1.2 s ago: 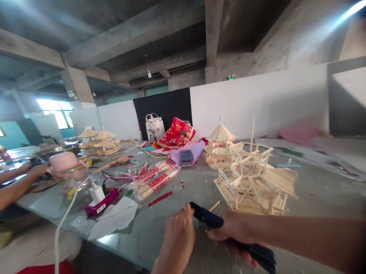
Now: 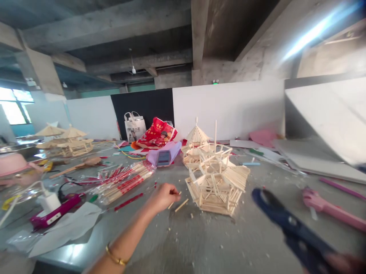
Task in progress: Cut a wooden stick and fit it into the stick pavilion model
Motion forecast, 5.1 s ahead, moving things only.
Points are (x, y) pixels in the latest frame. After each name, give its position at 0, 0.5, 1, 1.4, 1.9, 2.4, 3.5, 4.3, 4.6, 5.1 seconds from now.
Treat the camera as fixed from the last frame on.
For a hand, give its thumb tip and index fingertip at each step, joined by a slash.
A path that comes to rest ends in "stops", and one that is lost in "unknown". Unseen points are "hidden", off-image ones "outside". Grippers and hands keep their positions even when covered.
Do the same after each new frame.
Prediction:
dark blue cutting pliers: hidden (270, 179) (257, 184) (261, 191) stops
short wooden stick: (173, 202) (178, 206) (176, 213) (178, 208) (191, 203) (211, 207) (213, 188) (217, 187) stops
left hand: (180, 197)/(178, 200) (184, 203)/(183, 203) (182, 208)/(181, 210) (187, 204)/(182, 208) (191, 194)/(194, 197) (214, 203)/(213, 205) (216, 187)/(210, 188) (214, 185)/(212, 187) stops

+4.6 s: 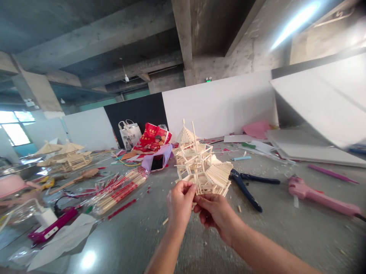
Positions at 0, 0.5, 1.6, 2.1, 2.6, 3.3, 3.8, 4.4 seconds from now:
right hand: (194, 195)/(195, 204) (194, 194)/(195, 203) (201, 222)/(202, 232) (257, 232)/(261, 247) (214, 235)/(218, 251) (205, 197)/(204, 204) (203, 195)/(202, 200) (203, 194)/(200, 200)

